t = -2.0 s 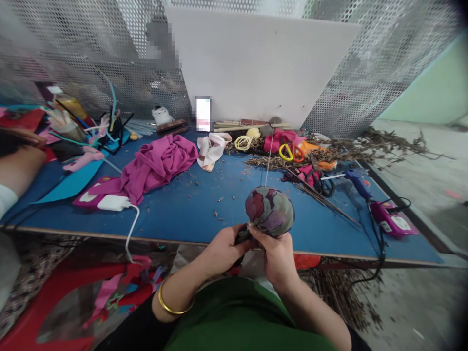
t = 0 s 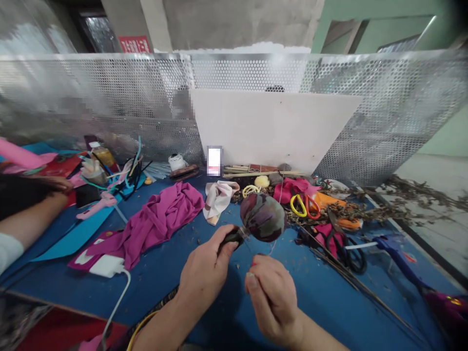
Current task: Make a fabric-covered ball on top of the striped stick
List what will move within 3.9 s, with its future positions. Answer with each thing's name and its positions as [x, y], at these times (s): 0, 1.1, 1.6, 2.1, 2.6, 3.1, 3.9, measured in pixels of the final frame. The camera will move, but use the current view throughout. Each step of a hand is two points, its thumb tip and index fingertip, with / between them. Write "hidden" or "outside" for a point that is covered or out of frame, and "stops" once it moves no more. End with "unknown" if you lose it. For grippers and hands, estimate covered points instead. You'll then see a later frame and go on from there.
striped stick with camouflage fabric ball: [262, 217] [305, 319] [300, 313] [284, 276] [267, 246] [269, 245] [260, 247]
thin twine string: [249, 248] [251, 275] [252, 278] [250, 280] [248, 282] [255, 286] [246, 282]
left hand: [230, 243]/[235, 231] [250, 315]/[255, 317] [243, 315]/[249, 317] [237, 293]/[247, 273] [233, 274]/[238, 263] [233, 270]/[236, 262] [229, 271]/[232, 263]
right hand: [257, 283]/[248, 299] [243, 247]/[248, 263] [244, 246]/[250, 264] unknown

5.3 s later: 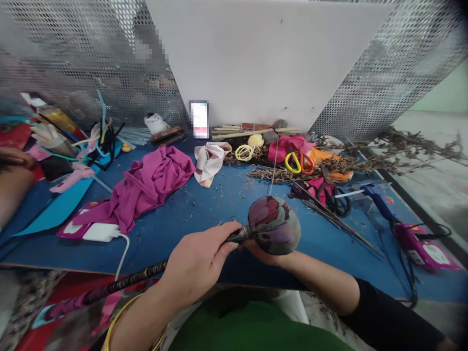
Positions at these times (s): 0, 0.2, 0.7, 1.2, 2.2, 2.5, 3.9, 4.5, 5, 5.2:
striped stick with camouflage fabric ball: [273, 225] [252, 201] [262, 207] [254, 207] [286, 246] [262, 211] [252, 211] [284, 251] [269, 224] [253, 204]
thin twine string: [272, 181] [239, 235] [251, 231] [242, 235] [244, 234] [271, 173] [250, 241] [244, 233] [244, 241] [244, 245]
left hand: [230, 242]/[241, 229] [219, 227]/[225, 215] [229, 229]/[230, 223] [225, 229]/[227, 226] [234, 256]/[238, 251] [224, 233]/[230, 223] [225, 231]/[228, 229] [240, 259]/[242, 259] [229, 241]/[236, 229] [224, 229]/[227, 220]
right hand: [236, 236]/[243, 252] [248, 248]/[252, 264] [246, 265]/[250, 283] [240, 275]/[244, 289] [232, 222]/[244, 231] [241, 236]/[248, 253] [267, 244]/[268, 255] [235, 211]/[244, 221] unknown

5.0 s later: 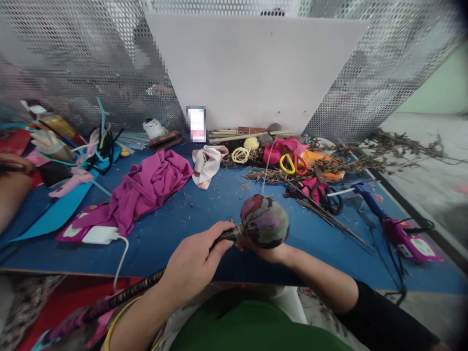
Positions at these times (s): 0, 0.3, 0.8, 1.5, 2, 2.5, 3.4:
striped stick with camouflage fabric ball: [264, 221] [248, 204] [258, 210] [248, 213] [283, 264] [264, 226] [256, 211]
thin twine string: [241, 238] [241, 242] [250, 232] [245, 240] [242, 243] [265, 184] [250, 235]
left hand: [226, 238]/[233, 227] [221, 228]/[225, 220] [228, 233]/[231, 228] [222, 233]/[225, 231] [236, 267]/[241, 267] [224, 246]/[232, 235] [228, 234]/[230, 233]

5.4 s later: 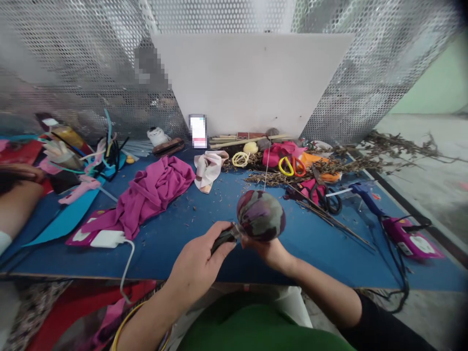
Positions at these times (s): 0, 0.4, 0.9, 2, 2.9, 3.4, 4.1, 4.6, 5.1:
striped stick with camouflage fabric ball: [260, 215] [252, 208] [257, 213] [254, 208] [276, 242] [293, 269] [250, 209] [259, 211] [257, 214]
thin twine string: [265, 180] [241, 248] [249, 237] [264, 190] [246, 239] [245, 247] [240, 242] [250, 239] [251, 243]
left hand: [229, 242]/[231, 231] [228, 236]/[234, 231] [231, 239]/[236, 235] [232, 244]/[235, 248] unknown
right hand: [241, 235]/[244, 245] [250, 272]/[247, 280] [243, 269]/[242, 285] [246, 239]/[247, 253] [250, 234]/[246, 229] [241, 230]/[240, 235] [250, 254]/[250, 265] [247, 271]/[252, 286] [241, 282]/[249, 299]

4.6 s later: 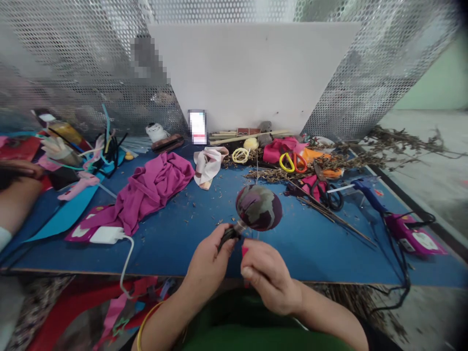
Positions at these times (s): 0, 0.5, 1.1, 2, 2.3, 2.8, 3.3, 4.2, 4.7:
striped stick with camouflage fabric ball: [258, 207] [257, 210] [256, 218] [262, 223] [247, 208] [255, 210] [244, 205] [280, 254] [261, 220]
thin twine string: [249, 235] [250, 239] [266, 197] [245, 234] [238, 247] [242, 239] [237, 233] [240, 239] [254, 182]
left hand: [233, 238]/[237, 234] [231, 240]/[233, 232] [230, 248]/[234, 250] [223, 248]/[229, 237] [223, 236]/[227, 232] [231, 240]/[235, 232] [227, 233]/[229, 230] [238, 267]/[237, 272] [228, 246]/[232, 239]
right hand: [246, 267]/[251, 282] [239, 279]/[248, 295] [248, 250]/[249, 262] unknown

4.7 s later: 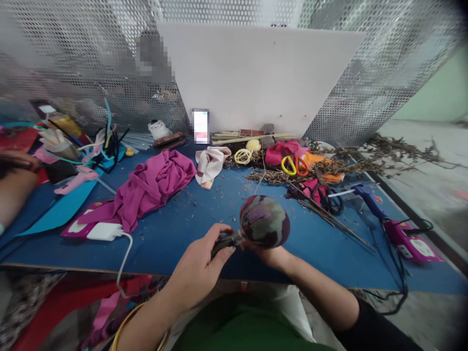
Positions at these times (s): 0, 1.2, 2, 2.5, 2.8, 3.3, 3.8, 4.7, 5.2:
striped stick with camouflage fabric ball: [264, 221] [256, 211] [253, 212] [292, 266] [282, 246] [249, 207] [257, 213] [257, 217] [291, 267]
thin twine string: [258, 183] [251, 238] [245, 249] [244, 245] [247, 199] [242, 242] [252, 241] [244, 253] [241, 245]
left hand: [231, 246]/[234, 239] [231, 239]/[233, 236] [228, 239]/[231, 240] [241, 272]/[247, 270] [238, 263]/[242, 257] [228, 238]/[228, 238] [236, 244]/[238, 234] [231, 242]/[234, 240] [245, 275]/[244, 276]
right hand: [237, 236]/[243, 246] [238, 274]/[250, 293] [258, 254]/[262, 264] [237, 230]/[244, 237] [234, 231]/[240, 240] [252, 255]/[251, 266] [246, 268]/[252, 288] [255, 259]/[254, 265] [231, 229]/[241, 238]

